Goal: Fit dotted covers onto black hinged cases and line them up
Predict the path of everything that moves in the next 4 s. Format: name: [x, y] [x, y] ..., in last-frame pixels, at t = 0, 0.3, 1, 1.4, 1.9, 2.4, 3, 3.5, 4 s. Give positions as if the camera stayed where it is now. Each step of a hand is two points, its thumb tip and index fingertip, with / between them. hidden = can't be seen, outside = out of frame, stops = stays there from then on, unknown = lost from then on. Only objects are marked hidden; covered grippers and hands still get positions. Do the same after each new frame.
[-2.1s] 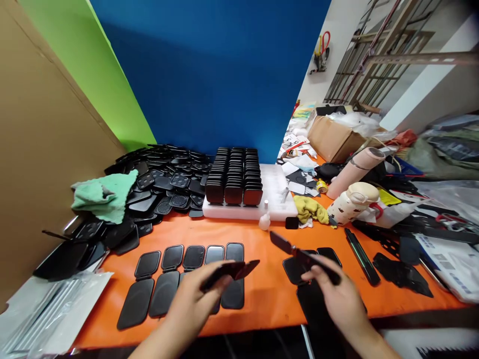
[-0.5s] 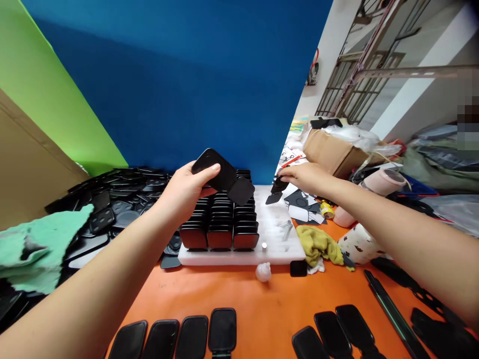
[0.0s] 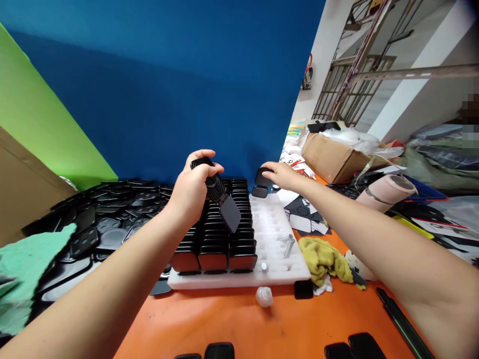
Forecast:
black hinged case: [219, 195] [235, 186] [258, 181] [259, 191] [255, 191] [261, 195] stops
black hinged case: [338, 352] [338, 352] [338, 352] [338, 352] [338, 352] [338, 352] [338, 352] outside hidden
left hand: [215, 171]/[214, 153] [233, 144]/[228, 150] [265, 174]/[262, 162] [254, 186]/[263, 176] [246, 215]/[256, 204] outside outside outside outside
right hand: [264, 174]/[259, 170] [256, 179]/[251, 176] [265, 181]/[262, 180] [260, 185]/[259, 185] [283, 206]/[280, 203] outside outside outside unknown

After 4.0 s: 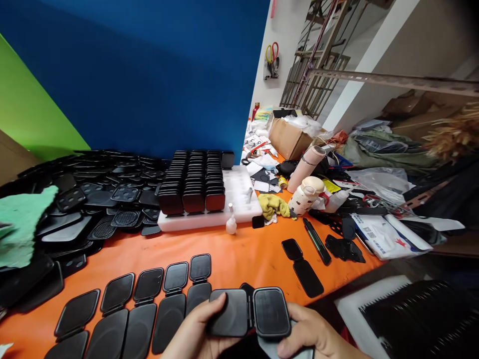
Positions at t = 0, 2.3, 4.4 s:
black hinged case: [249, 312] [223, 144] [227, 162]
left hand: [231, 292]/[240, 295] [221, 139]/[222, 137] [195, 295]/[209, 278]
right hand: [284, 352]/[270, 337] [224, 157]/[224, 159] unknown

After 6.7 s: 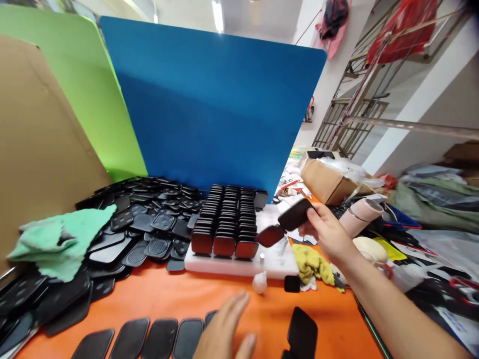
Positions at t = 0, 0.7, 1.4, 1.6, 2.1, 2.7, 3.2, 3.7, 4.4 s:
black hinged case: [285, 222] outside outside outside outside outside outside outside outside
left hand: [244, 333]/[249, 295] outside outside outside outside outside outside outside outside
right hand: [306, 209]/[303, 213] outside/[357, 352] outside [332, 356]/[318, 350] [307, 354]/[290, 341] outside outside outside outside

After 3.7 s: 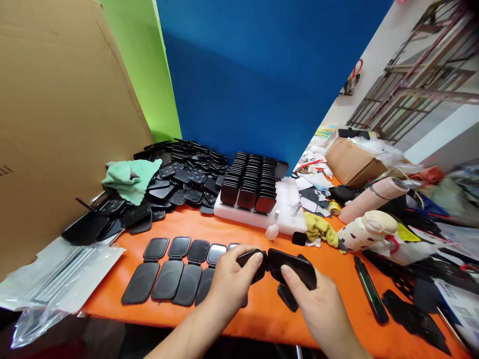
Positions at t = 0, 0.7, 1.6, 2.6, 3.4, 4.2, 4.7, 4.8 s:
black hinged case: [278, 267] [279, 269] [276, 272] [278, 271] [253, 261] [254, 267] [267, 287] [270, 291]
green and black utility knife: [370, 289] [370, 289] [370, 289] [370, 289] [370, 289] [370, 289] [366, 279] [366, 278]
left hand: [262, 254]/[263, 256] [266, 254]/[267, 257] [265, 259]/[264, 260] [262, 254]/[266, 261] [233, 248]/[243, 252] [257, 262]/[257, 249] [274, 279]/[273, 267] [277, 284]/[276, 270]
right hand: [284, 266]/[279, 266] [286, 273]/[281, 270] [289, 259]/[282, 259] [284, 272]/[278, 273] [267, 263]/[260, 262] [252, 307]/[239, 321] [369, 290]/[371, 284] [365, 287]/[371, 281]

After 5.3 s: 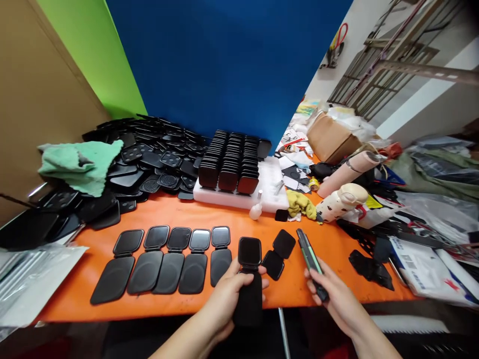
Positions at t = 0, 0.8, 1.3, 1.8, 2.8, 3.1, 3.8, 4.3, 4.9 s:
black hinged case: [249, 279] [245, 278] [245, 273] [247, 282] [244, 272] [243, 272] [241, 271] [239, 276] [240, 275]
green and black utility knife: [312, 264] [288, 272] [288, 273] [285, 279] [290, 273] [289, 273] [283, 268] [285, 263] [287, 261]
left hand: [254, 278]/[257, 262] [251, 279]/[251, 258] [249, 281]/[249, 253] [250, 292]/[255, 272] [249, 281]/[251, 257] [246, 281]/[249, 256] [245, 276]/[248, 256] [246, 280]/[247, 265] [246, 281]/[248, 265]
right hand: [309, 266]/[305, 260] [294, 284]/[289, 282] [295, 285]/[291, 281] [297, 281]/[285, 278] [298, 287]/[293, 276] [298, 287]/[293, 275] [293, 283]/[287, 270] [293, 274]/[285, 264] [296, 272]/[286, 264]

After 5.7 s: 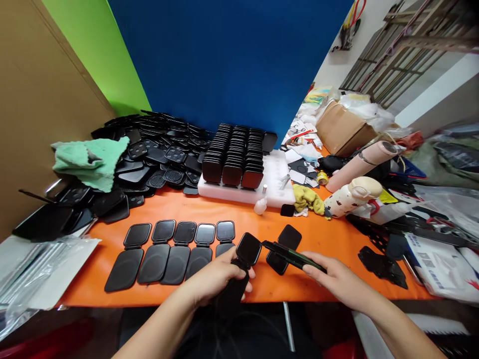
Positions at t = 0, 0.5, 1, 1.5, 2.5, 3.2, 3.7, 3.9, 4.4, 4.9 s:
black hinged case: [240, 271] [239, 274] [239, 274] [242, 275] [267, 253] [273, 253] [268, 256] [265, 255] [263, 256] [265, 260]
green and black utility knife: [294, 257] [293, 258] [294, 258] [301, 266] [306, 274] [309, 267] [312, 263] [321, 260] [324, 245] [335, 255]
small square cover plate: hidden hidden hidden hidden [273, 241] [274, 236] [269, 236] [266, 234] [264, 232] [261, 228]
left hand: [245, 279]/[249, 264] [244, 280]/[248, 264] [244, 280]/[247, 262] [247, 280]/[251, 266] [270, 255]/[269, 230] [273, 248]/[274, 240] [266, 240]/[268, 247] [262, 235]/[265, 242] [259, 230]/[263, 240] [258, 228]/[261, 235]
right hand: [303, 265]/[293, 259] [303, 265]/[293, 261] [302, 267]/[293, 262] [305, 264]/[294, 269] [298, 259]/[295, 270] [299, 253]/[294, 262] [300, 251]/[297, 258] [314, 250]/[310, 260] [320, 249]/[317, 242] [269, 256]/[272, 266]

